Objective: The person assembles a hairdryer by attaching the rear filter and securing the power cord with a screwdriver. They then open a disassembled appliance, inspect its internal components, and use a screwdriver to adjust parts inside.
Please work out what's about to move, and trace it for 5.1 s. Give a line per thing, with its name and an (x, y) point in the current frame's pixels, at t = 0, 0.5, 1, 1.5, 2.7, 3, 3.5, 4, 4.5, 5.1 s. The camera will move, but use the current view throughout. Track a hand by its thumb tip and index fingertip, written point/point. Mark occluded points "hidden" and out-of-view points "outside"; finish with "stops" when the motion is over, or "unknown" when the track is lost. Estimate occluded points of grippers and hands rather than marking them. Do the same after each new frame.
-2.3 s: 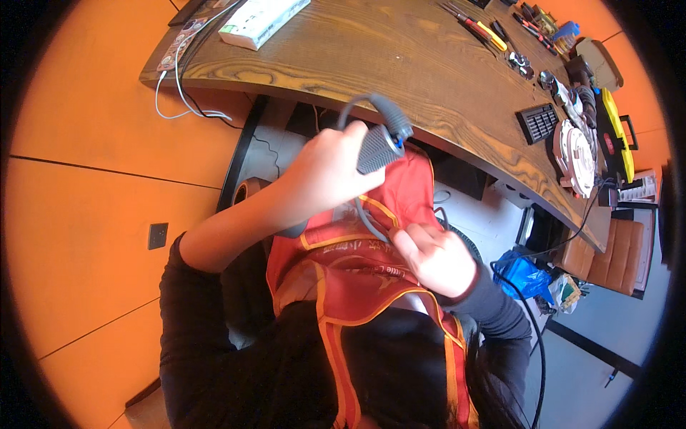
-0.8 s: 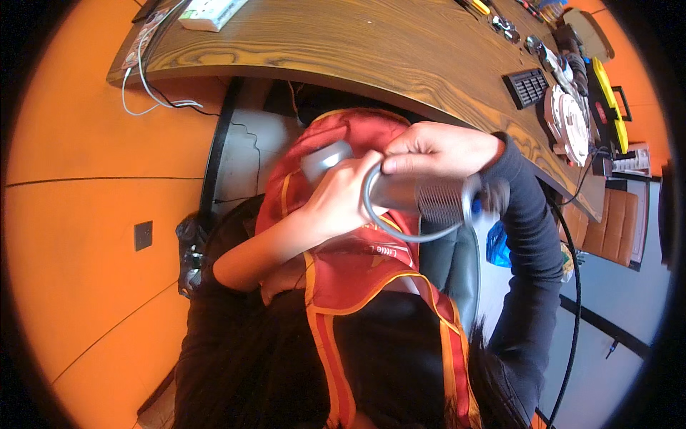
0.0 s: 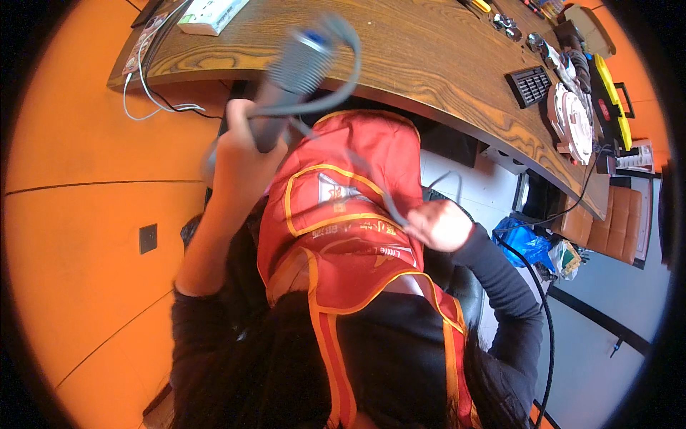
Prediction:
gray hair dryer with magenta ring and cord: (274, 105) (324, 152) (336, 210) (307, 183) (335, 167) (337, 171) (336, 153) (355, 207) outside outside
left hand: (281, 139)/(257, 117) (323, 185)/(307, 147) (322, 210)/(338, 185) (299, 180)/(306, 164) (339, 196)/(343, 163) (323, 180)/(324, 161) (339, 188)/(338, 162) (324, 222)/(336, 196) (245, 67)/(227, 46) (379, 61)/(380, 27)
right hand: (407, 227)/(417, 221) (371, 172)/(376, 166) (362, 195)/(376, 180) (346, 235)/(347, 228) (351, 178)/(353, 165) (358, 213)/(361, 208) (353, 204)/(355, 195) (384, 204)/(380, 178) (380, 156)/(382, 144) (413, 23)/outside

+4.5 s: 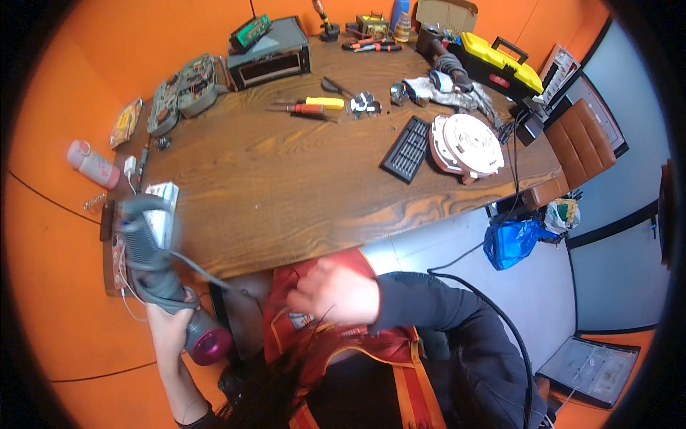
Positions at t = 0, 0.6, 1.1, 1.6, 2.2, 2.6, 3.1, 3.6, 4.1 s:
gray hair dryer with magenta ring and cord: (169, 292) (249, 240) (279, 209) (322, 152) (443, 41) (441, 59) (433, 56) (430, 55) (422, 64)
left hand: (198, 298)/(181, 283) (268, 255)/(255, 228) (287, 229)/(271, 208) (274, 210)/(259, 177) (308, 178)/(304, 155) (314, 178)/(307, 156) (321, 172)/(313, 153) (323, 161)/(314, 151) (203, 203)/(169, 183)
right hand: (309, 308)/(306, 301) (264, 231)/(252, 205) (292, 222)/(294, 177) (363, 173)/(362, 130) (460, 36)/(467, 40) (464, 54)/(462, 61) (450, 52)/(443, 49) (444, 48)/(439, 47) (282, 131)/(279, 128)

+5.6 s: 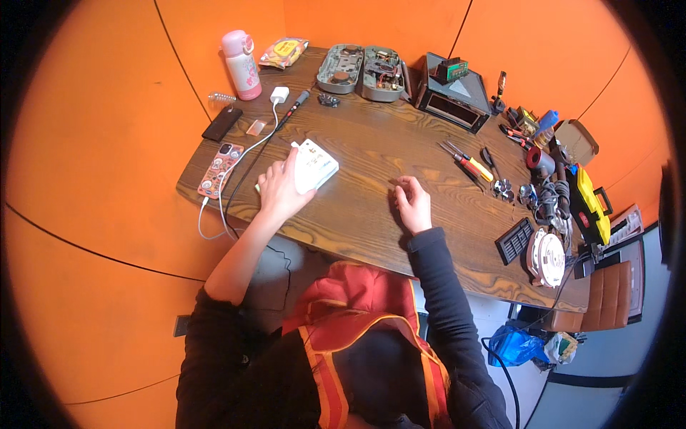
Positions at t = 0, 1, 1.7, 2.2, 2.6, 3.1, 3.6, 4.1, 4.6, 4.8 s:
white tissue pack: (308, 167) (205, 142) (203, 155) stops
soldering iron: (297, 104) (297, 104) (300, 105) (302, 108) (309, 83) (208, 114) (163, 135) (190, 101) (207, 91) (209, 90)
left hand: (310, 193)/(293, 146) (218, 155)/(194, 127) (297, 123)/(294, 109) (299, 121)/(293, 123) (307, 102)/(296, 99) (219, 144)/(212, 138) (156, 158)/(151, 156) (172, 104)/(173, 103) (191, 89)/(193, 88) (193, 89)/(195, 87)
right hand: (397, 188)/(398, 182) (390, 201)/(389, 199) (392, 185)/(391, 185) (366, 158)/(367, 159) (365, 152)/(365, 155) (362, 147)/(363, 150) (297, 186)/(291, 167) (297, 191)/(294, 169) stops

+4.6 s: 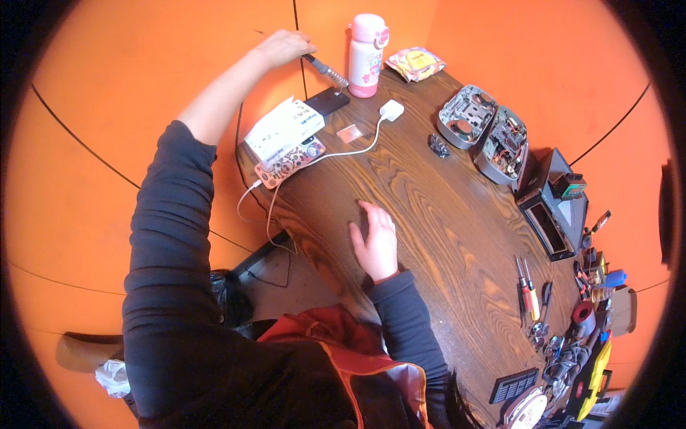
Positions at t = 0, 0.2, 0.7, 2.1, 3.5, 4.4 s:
left hand: (301, 54)/(303, 53) (303, 54)/(306, 53) (298, 63)/(307, 59) (212, 314)/(211, 314) (407, 406)/(436, 418) (395, 138)/(389, 115)
right hand: (356, 225)/(363, 203) (355, 225)/(363, 203) (355, 224)/(361, 205) (337, 263)/(339, 226) (359, 243)/(356, 231) (396, 202)/(401, 195)

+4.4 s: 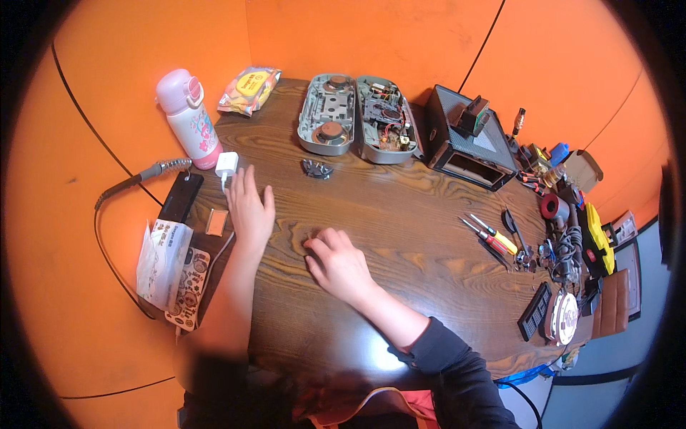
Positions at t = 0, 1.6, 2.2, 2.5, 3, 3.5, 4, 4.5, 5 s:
small curved black plastic part: (316, 168) (314, 168) (270, 168) stops
gray boombox front shell with two speakers: (327, 113) (327, 113) (327, 113) (327, 113) (327, 124) (343, 178) (376, 252) (370, 252) (353, 189)
right hand: (311, 257)/(311, 246) (336, 185)/(338, 156) (319, 189)/(312, 154) (320, 184)/(315, 148) (322, 180)/(323, 159) (366, 247)/(368, 237) (452, 242)/(450, 238) (403, 309)/(372, 224) (341, 224)/(364, 171)

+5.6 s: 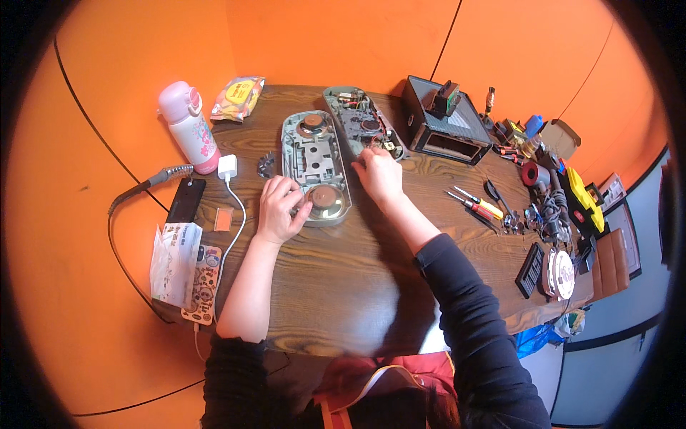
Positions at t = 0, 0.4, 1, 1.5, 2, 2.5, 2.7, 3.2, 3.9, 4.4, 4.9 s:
small curved black plastic part: (266, 165) (266, 165) (266, 165) (266, 165) (264, 168) (308, 213) (353, 221) (368, 226) stops
gray boombox front shell with two speakers: (315, 166) (313, 167) (305, 162) (332, 150) (332, 150) (332, 150) (332, 150) (332, 150) (332, 150) (332, 150) hidden
gray boombox rear housing with circuit board: (364, 123) (403, 200) (440, 266) (437, 265) (411, 277) (417, 279) (418, 277) (417, 294) (406, 317) (396, 317) (411, 317)
cassette deck mechanism: (364, 122) (410, 205) (454, 266) (455, 264) (433, 272) (432, 277) (429, 275) (429, 293) (414, 316) (429, 312) (538, 271)
left hand: (310, 200)/(298, 203) (298, 191)/(291, 193) (291, 189)/(278, 187) (384, 220)/(380, 218) (268, 166)/(251, 151) (301, 218)/(293, 190) (348, 225)/(346, 191) (348, 297)/(335, 264) (373, 335)/(366, 307) (372, 332)/(364, 310) (367, 331)/(361, 310)
right hand: (356, 166)/(363, 161) (414, 263)/(423, 261) (470, 299)/(512, 269) (476, 298)/(508, 266) (467, 303)/(492, 264) (466, 303)/(490, 264) (467, 301)/(491, 263) (467, 324)/(484, 283) (432, 340)/(426, 289) (444, 340)/(456, 275) (556, 292)/(538, 258)

